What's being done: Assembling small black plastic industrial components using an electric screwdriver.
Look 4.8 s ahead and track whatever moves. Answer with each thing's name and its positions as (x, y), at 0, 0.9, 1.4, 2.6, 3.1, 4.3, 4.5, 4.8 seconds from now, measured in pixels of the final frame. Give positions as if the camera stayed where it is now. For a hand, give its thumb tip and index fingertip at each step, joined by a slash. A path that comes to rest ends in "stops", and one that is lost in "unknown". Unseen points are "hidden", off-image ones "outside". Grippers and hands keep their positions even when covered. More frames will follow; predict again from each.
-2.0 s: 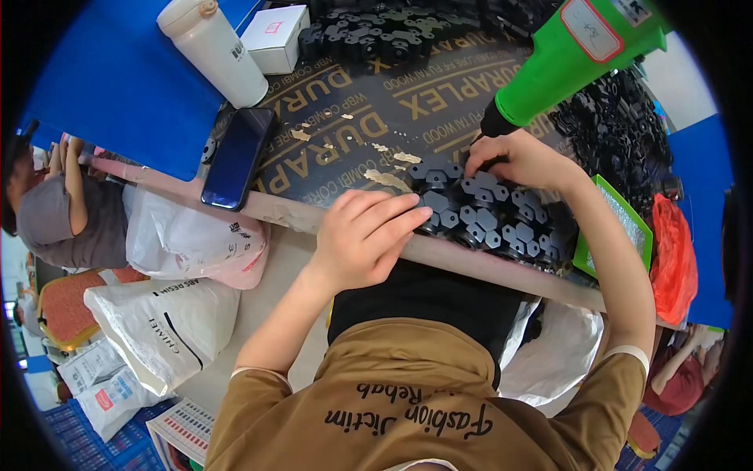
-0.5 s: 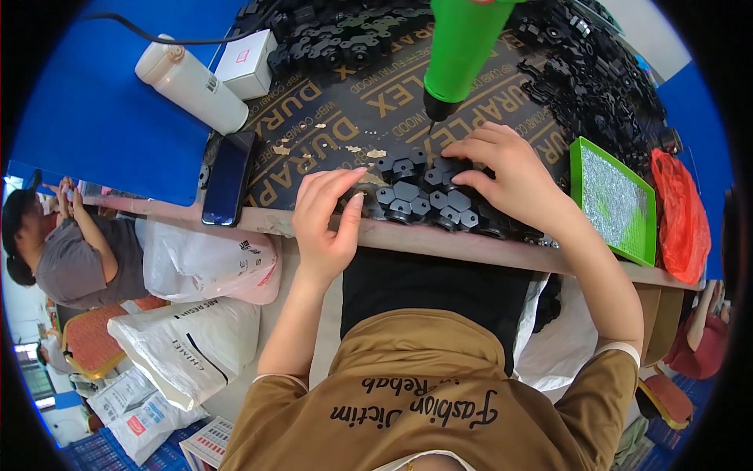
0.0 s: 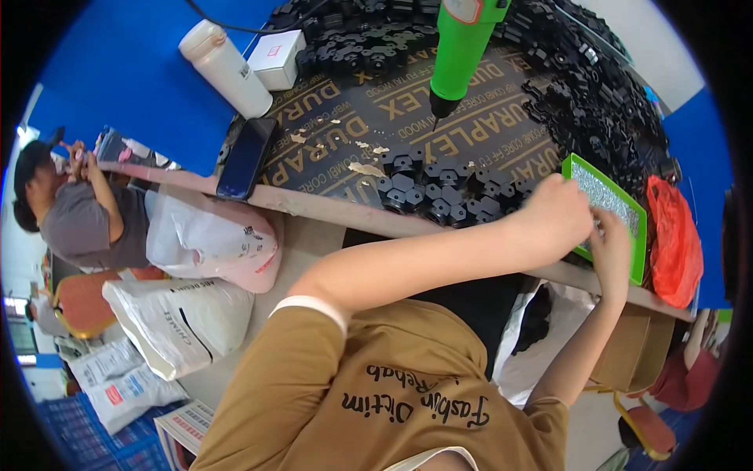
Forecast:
green electric screwdriver: (464, 45) (464, 45) (464, 45) (464, 45) (464, 45) (481, 29) (483, 27) (493, 35)
black plastic component: (402, 162) (402, 162) (402, 162) (402, 162) (402, 162) (412, 155) stops
pinch of small silver screws: hidden (595, 218) (589, 190) hidden (436, 157) hidden hidden hidden
left hand: (563, 232)/(564, 225) (535, 210)/(547, 209) (378, 151)/(391, 126) (387, 159)/(423, 141) (388, 161)/(418, 134) (419, 176)/(436, 144) stops
right hand: (592, 225)/(594, 211) (597, 226)/(597, 217) (588, 198)/(595, 179) (437, 151)/(417, 129) (482, 135)/(468, 126) (441, 20)/(445, 4) (460, 25)/(455, 2) (534, 31)/(463, 16)

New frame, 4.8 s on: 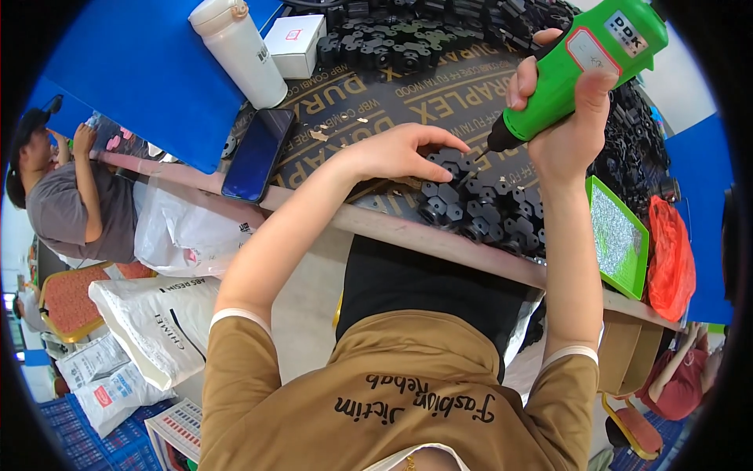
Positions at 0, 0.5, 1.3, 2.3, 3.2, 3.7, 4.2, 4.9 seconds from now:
green electric screwdriver: (576, 71) (560, 77) (540, 69) (488, 59) (488, 62) (599, 70) (541, 63) (475, 33)
black plastic component: (451, 164) (450, 160) (449, 161) (452, 160) (451, 159) (472, 136) (569, 250) (394, 138)
left hand: (451, 182)/(469, 152) (452, 179)/(465, 151) (451, 177)/(460, 154) (451, 178)/(454, 157) (449, 178)/(457, 155) (443, 128)/(465, 100) (490, 249)/(514, 173) (383, 151)/(398, 117)
right hand: (618, 81)/(533, 34) (582, 76)/(514, 52) (572, 58)/(495, 56) (533, 39)/(440, 41) (533, 36)/(452, 31) (607, 93)/(611, 69) (530, 250)/(550, 224) (442, 66)/outside

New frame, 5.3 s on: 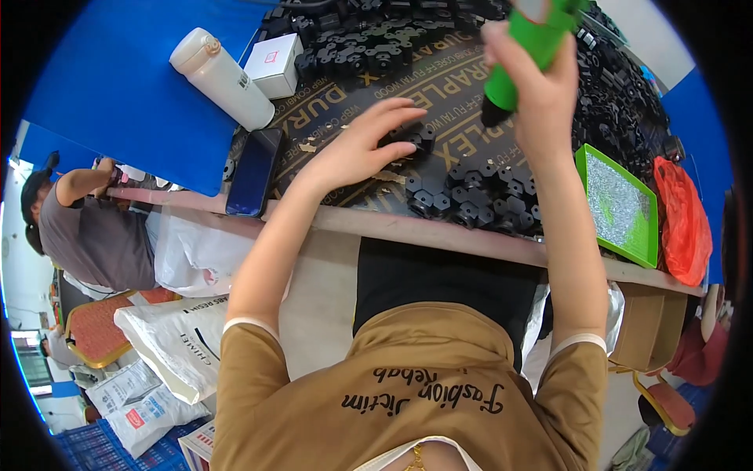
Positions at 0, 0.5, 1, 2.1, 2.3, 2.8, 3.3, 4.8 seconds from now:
green electric screwdriver: (529, 47) (572, 121) (533, 105) (454, 90) (438, 91) (430, 100) (475, 89) (554, 86)
left hand: (413, 153)/(423, 126) (437, 222)/(437, 175) (439, 224)/(429, 182) (439, 226)/(431, 190) (438, 223)/(430, 189) (438, 224)/(424, 189) (436, 226)/(426, 186) (471, 186)/(475, 153)
right hand: (495, 39)/(512, 7) (622, 173)/(512, 62) (534, 127)/(476, 83) (442, 94)/(396, 74) (412, 95)/(382, 86) (395, 108)/(371, 96) (545, 73)/(418, 47) (610, 96)/(507, 59)

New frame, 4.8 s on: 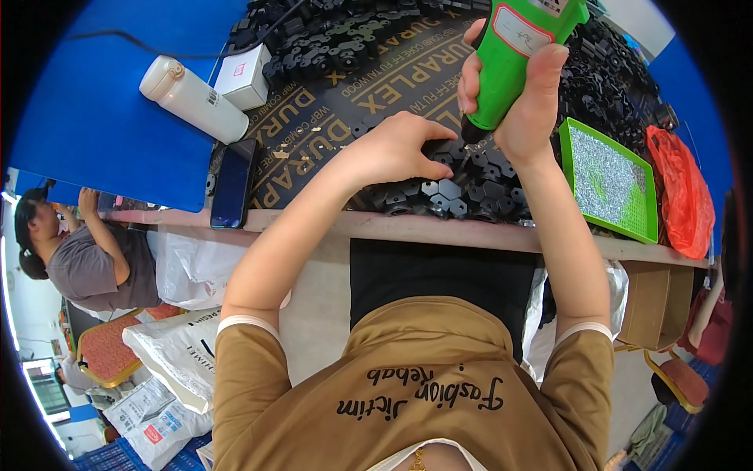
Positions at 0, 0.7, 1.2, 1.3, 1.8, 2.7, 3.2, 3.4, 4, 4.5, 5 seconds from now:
green electric screwdriver: (512, 57) (513, 44) (453, 48) (448, 52) (435, 48) (601, 112) (589, 121) (577, 117) (559, 105) (532, 81) (475, 82)
left hand: (446, 175)/(449, 140) (447, 174)/(452, 143) (445, 178)/(442, 142) (447, 178)/(443, 139) (447, 175)/(428, 150) (441, 224)/(446, 172) (442, 219)/(441, 176) (444, 218)/(443, 176) (443, 218)/(441, 178) (439, 217)/(436, 183) (445, 217)/(436, 184)
right hand: (574, 56)/(462, 37) (591, 50)/(466, 23) (509, 42)/(401, 42) (496, 48)/(396, 46) (489, 33)/(387, 53) (675, 175)/(528, 68) (654, 183)/(505, 87) (635, 175)/(492, 95) (620, 151)/(478, 102) (652, 133)/(445, 51) (546, 127)/(400, 83)

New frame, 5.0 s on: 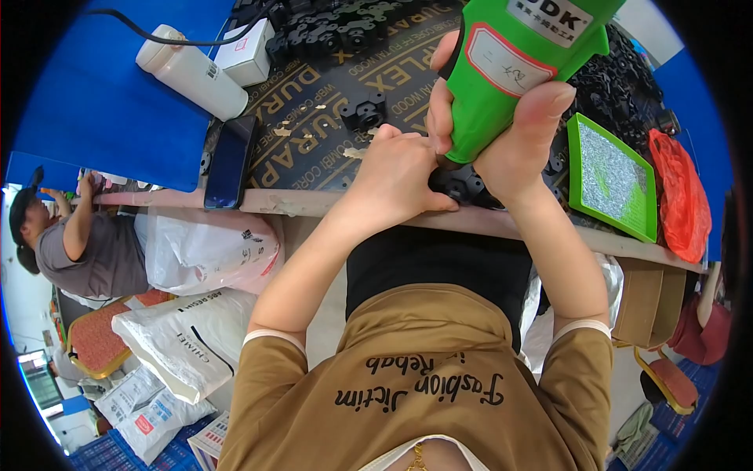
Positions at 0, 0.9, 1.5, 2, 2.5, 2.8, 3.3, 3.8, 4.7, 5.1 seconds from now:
green electric screwdriver: (512, 65) (584, 73) (655, 142) (641, 143) (633, 133) (630, 127) (603, 101) (574, 101) (655, 111) (636, 107)
black plastic component: (456, 184) (455, 179) (422, 154) stops
left hand: (451, 203)/(443, 169) (443, 197)/(431, 169) (501, 217)/(496, 157) (491, 211)/(489, 168) (491, 211)/(484, 169) (490, 210)/(482, 168) (492, 212)/(483, 171) (492, 214)/(476, 182) (504, 204)/(480, 151) (519, 161)/(518, 143)
right hand: (593, 117)/(424, 59) (694, 149)/(513, 11) (702, 211)/(598, 83) (681, 205)/(576, 95) (673, 181)/(563, 102) (665, 172)/(558, 92) (650, 169)/(520, 72) (623, 160)/(493, 91) (703, 172)/(606, 65) (668, 154)/(580, 66)

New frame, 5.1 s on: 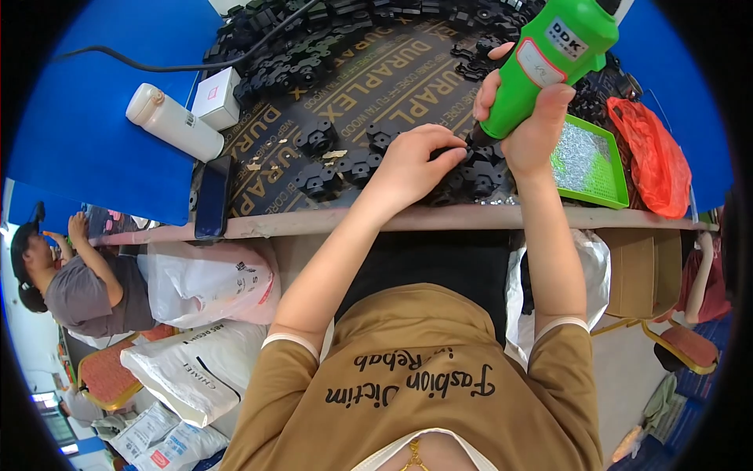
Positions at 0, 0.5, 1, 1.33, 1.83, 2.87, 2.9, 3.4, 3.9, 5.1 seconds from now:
green electric screwdriver: (541, 68) (517, 53) (524, 52) (518, 49) (515, 40) (469, 50) (470, 50) (577, 43) (635, 148) (574, 94)
black plastic component: (382, 138) (382, 138) (382, 138) (382, 138) (382, 138) (382, 138) (382, 138) (382, 138) (366, 128) (364, 126)
black plastic component: (451, 155) (454, 147) (455, 147) (456, 149) (458, 150) (457, 153) (457, 153) (452, 145) hidden (397, 132)
left hand: (462, 156)/(460, 141) (456, 159)/(454, 122) (453, 165)/(448, 133) (457, 166)/(450, 135) (455, 167)/(448, 139) (458, 165)/(443, 149) (458, 165)/(442, 148) (458, 162)/(450, 135) (438, 158)/(429, 129) (477, 201)/(468, 164)
right hand: (575, 97)/(488, 51) (551, 67)/(476, 41) (561, 60)/(479, 43) (557, 57)/(473, 46) (558, 46)/(459, 25) (505, 57)/(419, 58) (505, 55)/(420, 57) (643, 76)/(516, 14) (684, 207)/(594, 98) (618, 126)/(519, 81)

